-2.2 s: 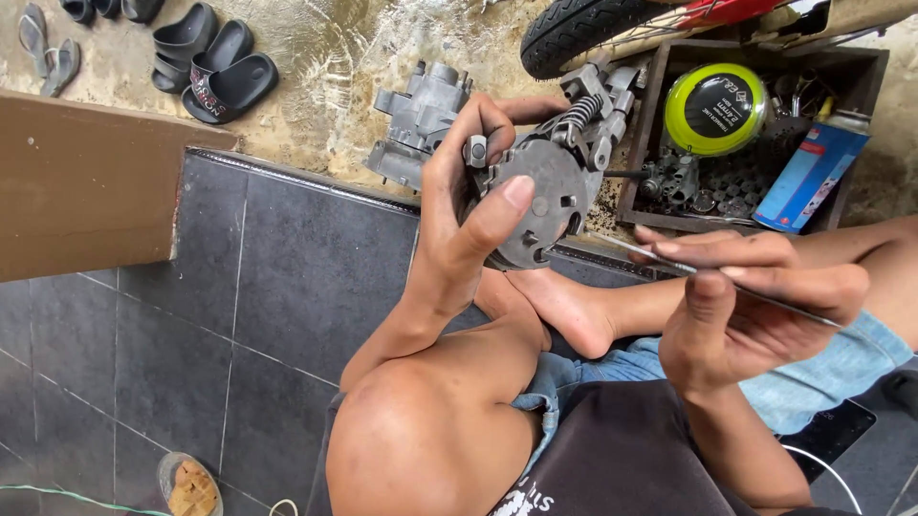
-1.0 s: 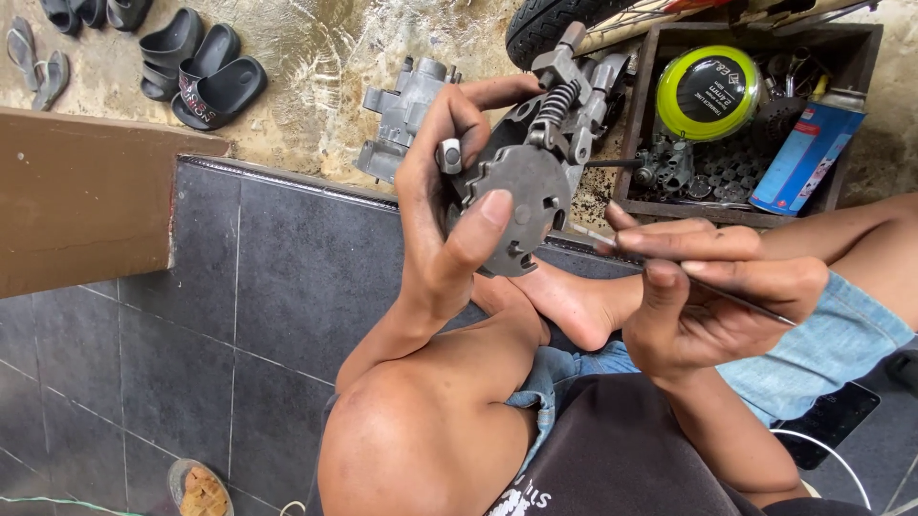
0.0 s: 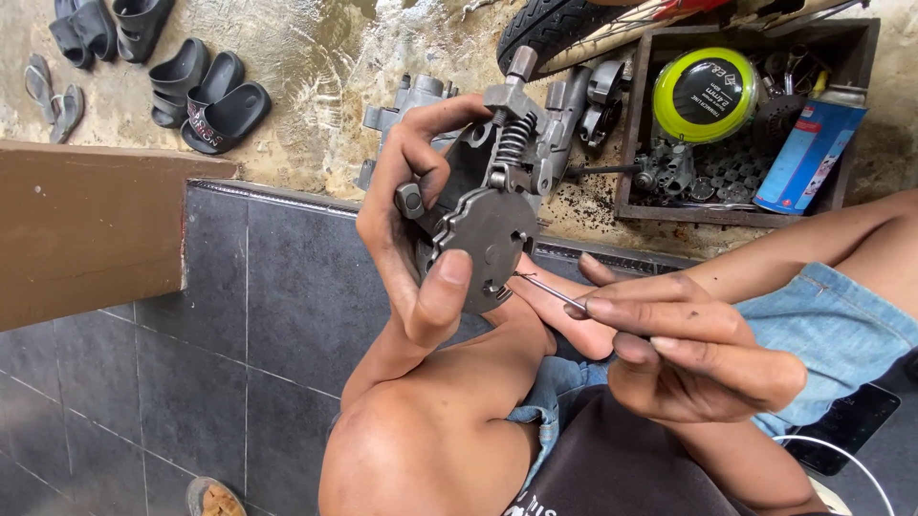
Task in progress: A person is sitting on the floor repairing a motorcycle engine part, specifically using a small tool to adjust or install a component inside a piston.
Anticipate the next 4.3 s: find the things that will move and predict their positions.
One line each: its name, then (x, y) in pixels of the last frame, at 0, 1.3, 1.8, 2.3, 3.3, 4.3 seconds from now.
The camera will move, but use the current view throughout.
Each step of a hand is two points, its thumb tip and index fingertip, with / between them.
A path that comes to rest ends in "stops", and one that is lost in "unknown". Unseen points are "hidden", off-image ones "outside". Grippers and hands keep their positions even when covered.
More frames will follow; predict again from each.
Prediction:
round metal engine part with spring: (485, 212) (485, 238) (478, 236) (479, 234) (482, 231) (492, 203)
thin metal pick tool: (610, 318) (583, 307) (568, 341) (566, 332) (533, 326) (516, 299)
left hand: (454, 241)/(445, 210) (429, 227)/(455, 215) (402, 217)/(452, 210) (400, 215)/(457, 204) (397, 204)/(452, 206) (410, 161)/(480, 165)
right hand: (626, 341)/(641, 345) (559, 294)/(581, 311) (515, 327)/(568, 337) (538, 327)/(573, 339) (515, 318)/(512, 290) (529, 301)/(508, 274)

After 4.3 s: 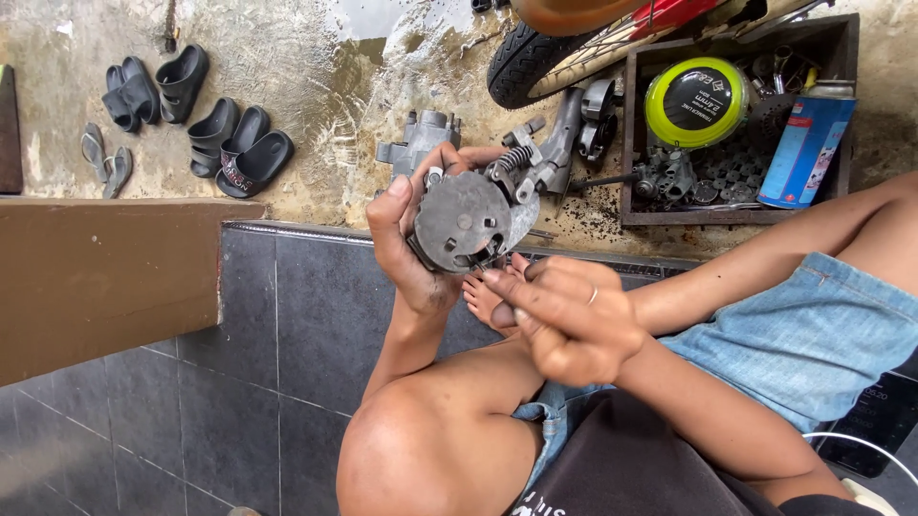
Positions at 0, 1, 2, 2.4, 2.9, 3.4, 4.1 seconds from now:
round metal engine part with spring: (472, 212) (475, 226) (480, 230) (495, 231) (507, 199) (524, 199) (527, 191)
thin metal pick tool: (502, 297) (555, 300) (550, 299) (593, 306) (519, 278) (550, 277) (570, 261)
left hand: (397, 182)/(459, 181) (414, 214)/(432, 219) (412, 213)/(457, 213) (430, 186)/(482, 213) (432, 162)/(465, 185) (465, 160)/(508, 182) (479, 155)/(529, 161)
right hand: (514, 297)/(494, 274) (528, 290)/(549, 314) (528, 307)/(547, 300) (543, 293)/(583, 306) (524, 300)/(546, 320) (528, 279)/(563, 293) (545, 265)/(586, 280)

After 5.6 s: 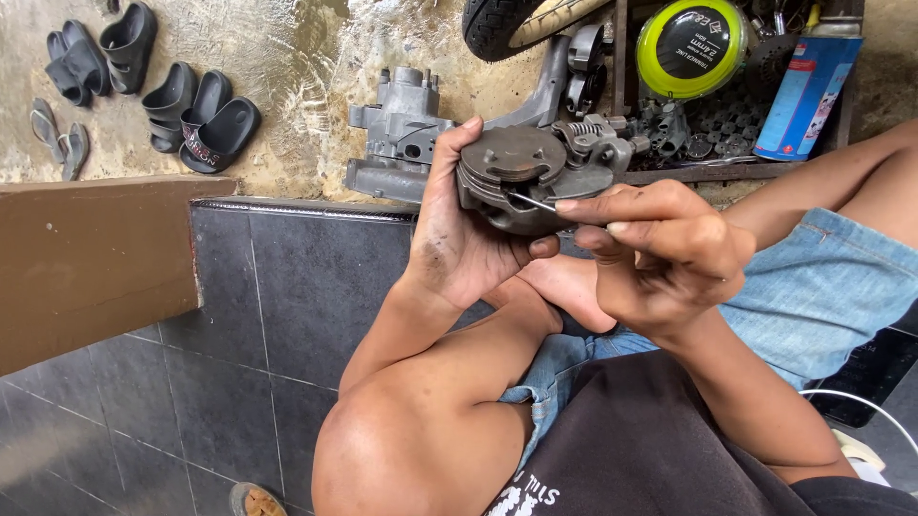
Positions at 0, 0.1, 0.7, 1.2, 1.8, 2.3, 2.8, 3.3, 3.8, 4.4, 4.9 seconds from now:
round metal engine part with spring: (525, 169) (526, 172) (521, 172) (521, 172) (516, 170) (515, 173) (513, 171) (509, 172) stops
thin metal pick tool: (600, 225) (599, 222) (597, 220) (599, 226) (592, 252) (593, 255) (598, 233) (572, 233) (563, 258) (572, 251) (669, 267)
left hand: (480, 117)/(549, 146) (480, 116)/(554, 145) (472, 116)/(545, 150) (466, 116)/(545, 150) (451, 119)/(534, 149) (456, 119)/(539, 150) (455, 117)/(541, 155) (450, 118)/(527, 149) (450, 121)/(527, 150) (446, 122)/(522, 148) (446, 126)/(532, 144)
right hand: (591, 219)/(633, 242) (586, 217)/(633, 236) (597, 204)/(627, 230) (589, 227)/(620, 238) (516, 280)/(614, 274) (515, 268)/(614, 271) (602, 231)/(611, 235) (523, 265)/(595, 244) (557, 248)/(557, 239) (513, 274)/(583, 253) (646, 296)/(689, 253)

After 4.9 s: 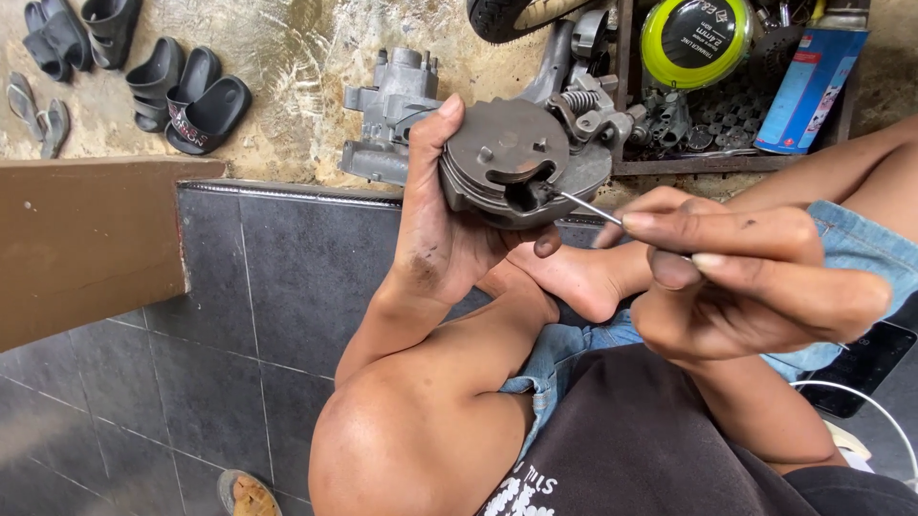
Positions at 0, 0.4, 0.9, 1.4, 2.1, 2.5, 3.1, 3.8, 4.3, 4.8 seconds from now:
round metal engine part with spring: (519, 155) (521, 152) (524, 146) (523, 141) (540, 150) (540, 152) (528, 148) (526, 154) (511, 164) (497, 152)
thin metal pick tool: (683, 255) (684, 261) (637, 246) (670, 220) (712, 187) (710, 179) (661, 229) (725, 250) (685, 221) (666, 223)
left hand: (458, 101)/(546, 124) (454, 98)/(543, 120) (462, 93)/(548, 119) (456, 80)/(555, 119) (479, 98)/(559, 127) (478, 100)/(563, 126) (474, 108)/(560, 140) (473, 117)/(559, 137) (452, 138)/(534, 159) (421, 111)/(524, 146)
right hand: (655, 284)/(708, 240) (647, 244)/(697, 231) (610, 225)/(643, 247) (624, 192)/(654, 192) (712, 174)/(738, 190) (755, 193)/(710, 176) (637, 212)/(643, 235) (727, 255)/(743, 236) (696, 215)/(687, 211) (640, 179)/(643, 240)

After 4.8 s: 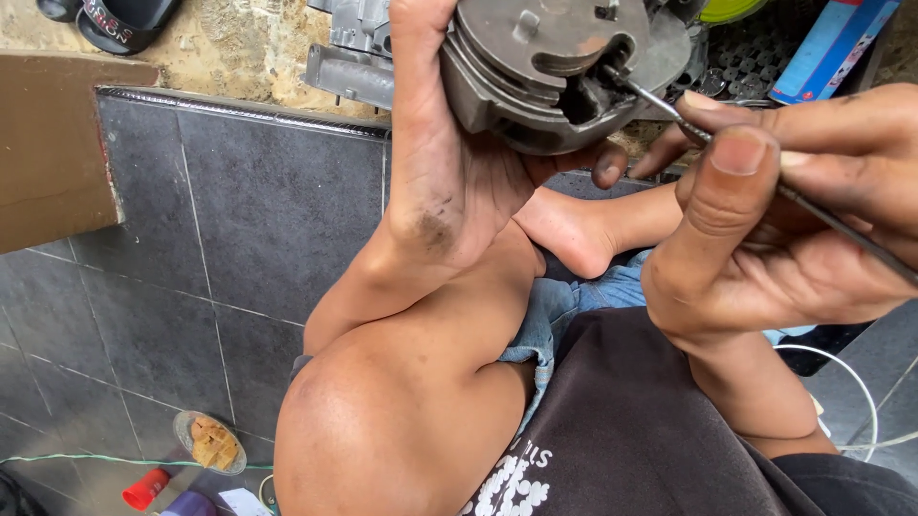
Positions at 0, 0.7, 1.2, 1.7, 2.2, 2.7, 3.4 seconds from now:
round metal engine part with spring: (562, 52) (560, 51) (567, 52) (558, 54) (565, 54) (559, 58) (537, 69)
thin metal pick tool: (767, 178) (760, 127) (772, 118) (763, 129) (769, 158) (796, 208) (710, 285)
left hand: outside/(603, 46) outside/(609, 40) outside/(606, 18) outside/(599, 21) outside/(616, 29) outside/(591, 55) (407, 3)/(511, 13)
right hand: (757, 113)/(716, 198) (788, 88)/(710, 191) (795, 111)/(720, 208) (780, 99)/(717, 160) (766, 107)/(768, 160) (800, 206)/(787, 199) (649, 278)/(655, 227)

